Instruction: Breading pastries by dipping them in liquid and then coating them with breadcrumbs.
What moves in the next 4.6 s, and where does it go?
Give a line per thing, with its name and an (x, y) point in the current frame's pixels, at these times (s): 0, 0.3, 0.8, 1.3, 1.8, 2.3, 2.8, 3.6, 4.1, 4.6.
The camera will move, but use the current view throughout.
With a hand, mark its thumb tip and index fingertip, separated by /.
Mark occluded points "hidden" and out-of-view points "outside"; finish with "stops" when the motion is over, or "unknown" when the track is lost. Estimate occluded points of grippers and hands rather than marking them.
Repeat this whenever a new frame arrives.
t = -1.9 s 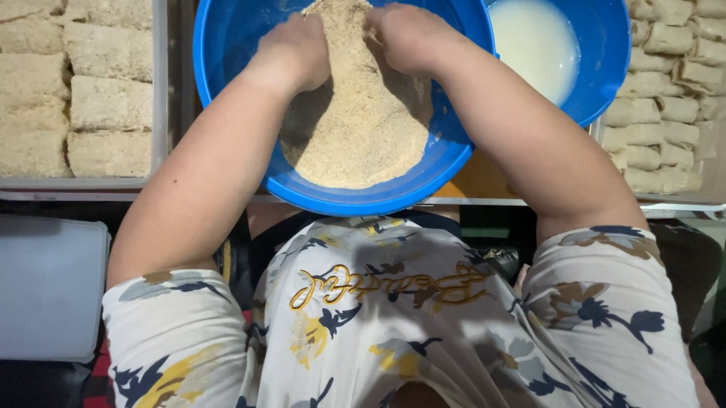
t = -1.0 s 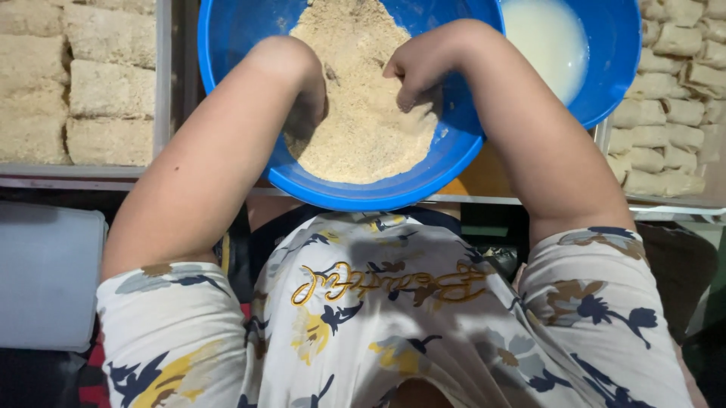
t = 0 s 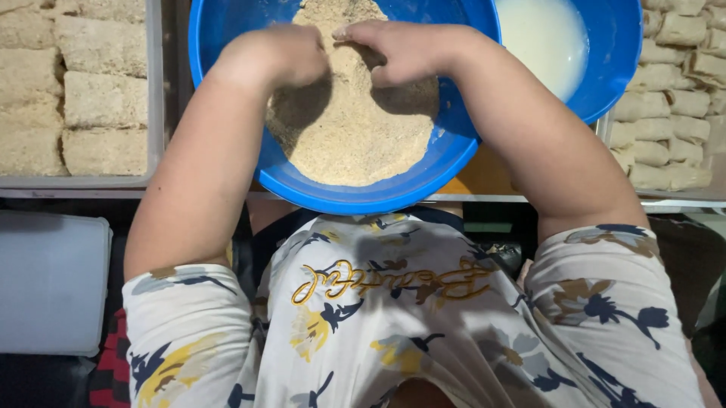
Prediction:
breadcrumb-coated rolled pastry: hidden (358, 62) (353, 42) (363, 42) (360, 45) (354, 73) (369, 74) (383, 54) (357, 55) (352, 20)
left hand: (321, 56)/(313, 46) (353, 95)/(338, 59) (346, 74)/(333, 21) (327, 52)/(333, 19) (313, 68)/(310, 52) (295, 59)/(295, 52) (302, 59)/(297, 54) (326, 57)/(307, 53) (311, 55)/(301, 46) unknown
right hand: (376, 80)/(337, 31) (372, 86)/(363, 49) (362, 74)/(343, 28) (370, 60)/(354, 28) (362, 64)/(353, 29) (368, 63)/(349, 26) (393, 88)/(364, 66) (399, 67)/(376, 41) (362, 65)/(350, 35) (367, 6)/(365, 5)

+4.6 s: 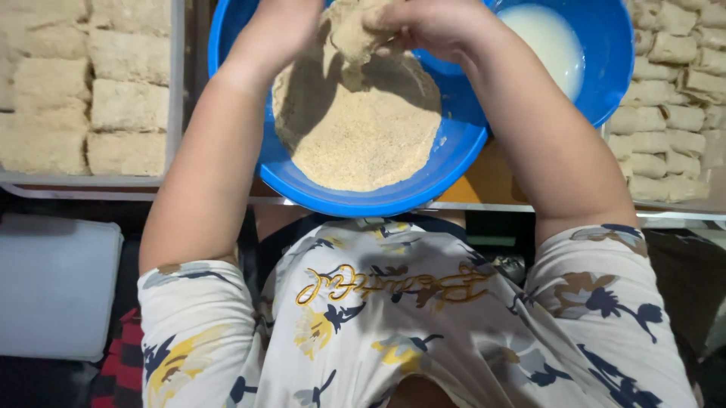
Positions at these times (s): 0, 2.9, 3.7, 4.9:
breadcrumb-coated rolled pastry: (355, 34) outside hidden hidden
right hand: (369, 21)/(367, 21) outside outside (442, 141)/(417, 122)

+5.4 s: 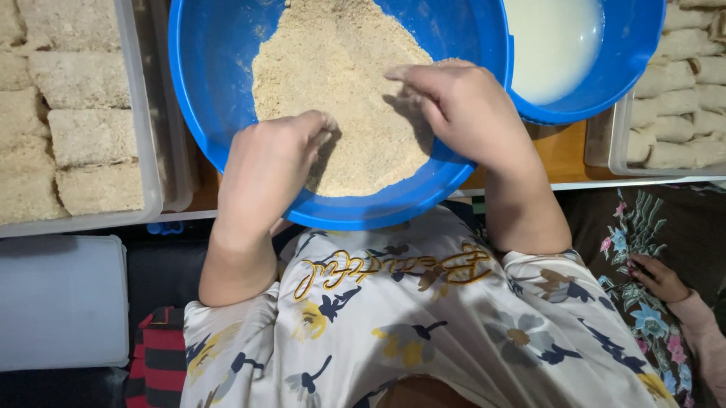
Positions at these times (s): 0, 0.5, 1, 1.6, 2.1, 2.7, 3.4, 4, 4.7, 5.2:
left hand: (320, 139)/(327, 122) (325, 125)/(321, 122) (300, 135)/(326, 89) (318, 127)/(324, 91) (308, 130)/(317, 75) (314, 135)/(330, 106) (329, 142)/(306, 145) (322, 157)/(321, 146) (319, 166)/(324, 163) (302, 128)/(320, 100)
right hand: (406, 98)/(403, 86) (411, 96)/(389, 71) (402, 109)/(388, 82) (406, 98)/(397, 87) (413, 101)/(393, 84) (431, 96)/(390, 83) (428, 96)/(392, 80) (403, 99)/(397, 85) (414, 104)/(391, 90) (411, 103)/(380, 87)

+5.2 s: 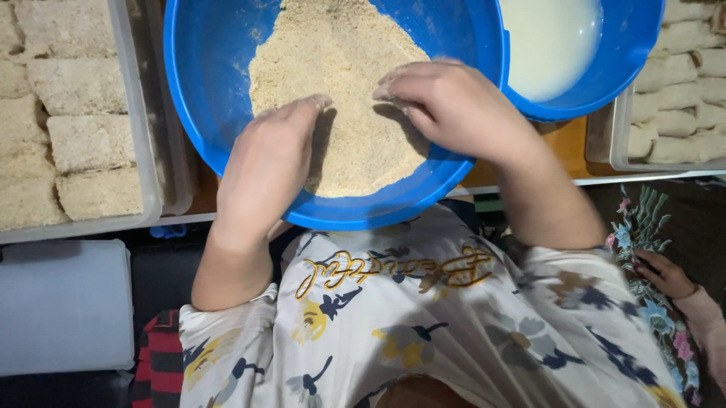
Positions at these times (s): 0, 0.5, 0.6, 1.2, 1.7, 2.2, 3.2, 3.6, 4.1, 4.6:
left hand: (304, 129)/(323, 101) (323, 125)/(318, 124) (327, 124)/(323, 121) (282, 95)/(280, 83) (286, 91)/(284, 86) (294, 95)/(287, 88) (300, 93)/(292, 90) (300, 94)/(291, 88) stops
right hand: (413, 105)/(382, 89) (322, 25)/(322, 2) (302, 26)/(297, 12) (371, 171)/(304, 134) (374, 104)/(350, 92) (354, 169)/(302, 147) (417, 157)/(338, 125) (350, 103)/(330, 101) (391, 73)/(416, 25) (397, 66)/(417, 67)

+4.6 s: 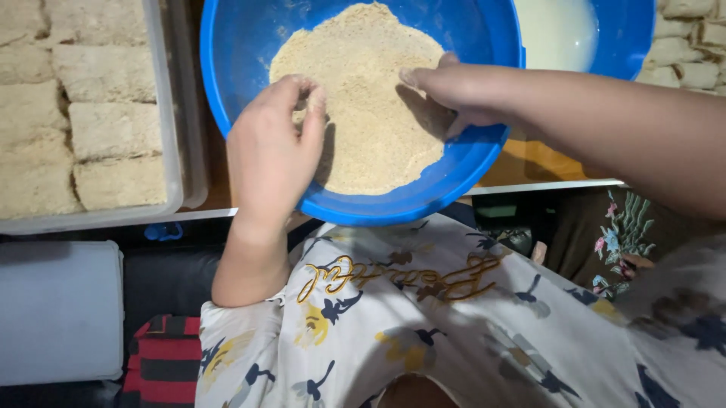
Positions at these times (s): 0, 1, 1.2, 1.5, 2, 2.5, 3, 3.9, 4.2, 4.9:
left hand: (320, 94)/(310, 87) (322, 99)/(311, 92) (326, 99)/(314, 93) (325, 100)/(312, 92) (321, 101)/(311, 97) (322, 102)/(309, 95) (319, 100)/(310, 95) (327, 100)/(316, 95) (328, 102)/(319, 99) (303, 109)/(306, 76)
right hand: (403, 74)/(420, 76) (374, 45)/(386, 22) (353, 64)/(367, 83) (359, 92)/(334, 85) (376, 120)/(321, 77) (386, 90)/(363, 77) (368, 172)/(317, 156) (416, 159)/(352, 126) (394, 148)/(373, 136) (336, 115)/(321, 101)

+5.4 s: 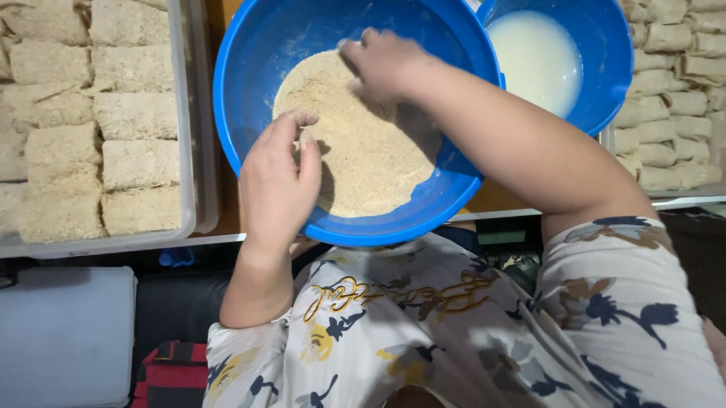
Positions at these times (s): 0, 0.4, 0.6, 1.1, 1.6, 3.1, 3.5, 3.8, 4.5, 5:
right hand: (351, 91)/(340, 51) (349, 129)/(337, 111) (341, 94)/(341, 87) (325, 105)/(314, 90) (320, 102)/(321, 100) (348, 30)/(354, 37) (345, 71)/(345, 72) (349, 70)/(345, 67) (391, 85)/(379, 79) (360, 96)/(358, 88)

